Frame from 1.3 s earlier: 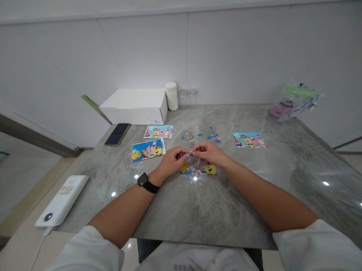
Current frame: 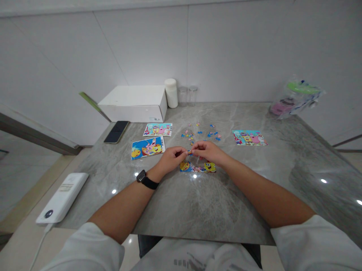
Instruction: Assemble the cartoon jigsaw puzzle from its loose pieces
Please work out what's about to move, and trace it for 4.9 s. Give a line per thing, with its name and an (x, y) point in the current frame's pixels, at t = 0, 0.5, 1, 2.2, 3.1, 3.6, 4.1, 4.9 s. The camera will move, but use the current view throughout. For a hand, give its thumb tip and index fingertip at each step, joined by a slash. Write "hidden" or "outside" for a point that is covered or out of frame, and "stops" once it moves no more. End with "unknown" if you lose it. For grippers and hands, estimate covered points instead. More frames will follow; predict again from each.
blue patterned puzzle piece: (189, 152) (189, 153) (189, 153) (190, 158) (192, 163) stops
left hand: (188, 153)/(187, 158) (188, 153)/(187, 157) (188, 154)/(186, 158) (189, 159)/(188, 162) (190, 171)/(186, 166) (190, 171)/(187, 166) (191, 171)/(189, 165) (172, 142)/(166, 152)
right hand: (189, 153)/(192, 153) (190, 153)/(192, 153) (189, 156)/(192, 156) (192, 160)/(191, 159) (195, 164)/(192, 164) (195, 163)/(192, 164) (197, 151)/(196, 152) (210, 126)/(214, 134)

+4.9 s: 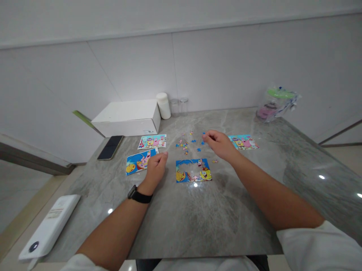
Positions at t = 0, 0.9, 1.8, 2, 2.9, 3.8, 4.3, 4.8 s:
pink puzzle piece: (182, 139) (186, 136) (186, 142) (191, 149) (189, 155) stops
left hand: (166, 153)/(161, 165) (164, 149)/(164, 166) (177, 157)/(169, 167) (179, 154)/(175, 161) (188, 155)/(187, 158) (189, 157)/(188, 161) (190, 159)/(189, 152) (191, 158)/(190, 157)
right hand: (201, 135)/(206, 143) (188, 135)/(187, 137) (186, 144)/(187, 143) (191, 150)/(193, 148) (190, 157)/(190, 155) (190, 160)/(189, 155) (193, 155)/(194, 154) (194, 156)/(193, 157)

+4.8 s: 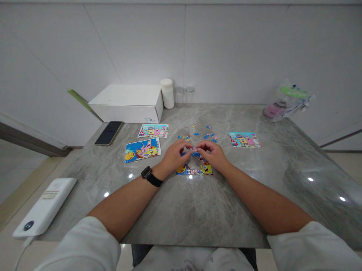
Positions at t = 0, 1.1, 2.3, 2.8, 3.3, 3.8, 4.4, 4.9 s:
pink puzzle piece: (195, 150) (182, 147) hidden hidden hidden hidden hidden hidden
yellow, pink and blue puzzle piece: (194, 126) (194, 126) (194, 126) (195, 124) (197, 128) (198, 141) (193, 149) (196, 155)
left hand: (193, 151)/(193, 150) (181, 148)/(180, 147) (179, 139)/(176, 153) (178, 138)/(175, 152) (180, 138)/(182, 151) (188, 145)/(188, 146) (192, 148)/(191, 152) (197, 156)/(195, 160)
right hand: (197, 149)/(196, 150) (204, 143)/(202, 144) (213, 132)/(212, 131) (198, 126)/(194, 125) (200, 131)/(199, 130) (198, 144)/(201, 142) (193, 152)/(195, 148) (197, 157)/(197, 156)

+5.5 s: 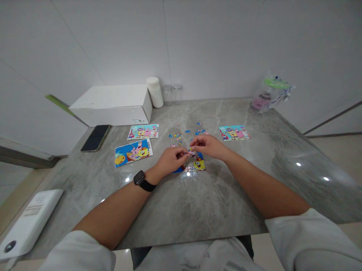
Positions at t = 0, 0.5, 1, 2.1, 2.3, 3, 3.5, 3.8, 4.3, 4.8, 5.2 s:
left hand: (190, 155)/(189, 157) (187, 152)/(188, 155) (187, 156)/(187, 158) (195, 172)/(196, 172) (194, 172)/(195, 173) (196, 173)/(196, 173) (196, 173)/(196, 174) (195, 173)/(196, 174) (197, 172)/(197, 173) (197, 171)/(198, 173) (195, 172)/(199, 170)
right hand: (191, 150)/(191, 148) (191, 155)/(189, 151) (191, 155)/(188, 152) (195, 157)/(193, 157) (195, 158)/(194, 158) (197, 158)/(194, 157) (196, 151)/(195, 151) (195, 156)/(195, 155) (195, 152)/(195, 151) (193, 155)/(194, 154) (194, 155)/(194, 153)

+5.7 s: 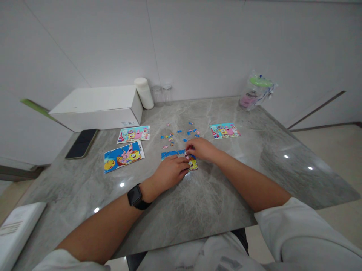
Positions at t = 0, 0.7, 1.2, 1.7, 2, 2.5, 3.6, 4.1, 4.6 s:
left hand: (188, 171)/(192, 169) (188, 171)/(191, 165) (189, 171)/(192, 165) (177, 150)/(178, 147) (145, 130)/(147, 144) (147, 131)/(148, 145) (149, 133)/(151, 146) (151, 134)/(153, 146) (153, 135)/(155, 147)
right hand: (187, 152)/(187, 151) (189, 149)/(187, 149) (189, 149)/(188, 150) (192, 136)/(190, 136) (205, 120)/(203, 119) (201, 127)/(198, 128) (199, 134)/(197, 133) (196, 139)/(194, 139) (189, 140)/(185, 137)

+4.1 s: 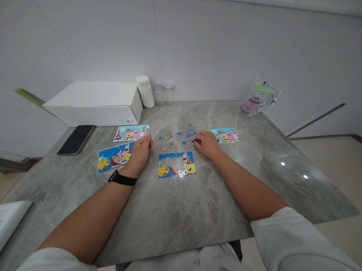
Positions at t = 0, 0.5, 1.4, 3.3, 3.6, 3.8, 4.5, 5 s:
plain blue puzzle piece: (184, 142) (184, 142) (184, 143) (189, 147) stops
left hand: (150, 134)/(151, 147) (151, 135)/(153, 148) (158, 139)/(157, 151) (161, 141)/(160, 153) stops
right hand: (195, 142)/(194, 142) (188, 143)/(184, 139) (186, 147)/(184, 143) (194, 145)/(188, 146) (195, 145)/(188, 146) (194, 146)/(188, 146) (194, 144)/(188, 143) (194, 144)/(191, 143)

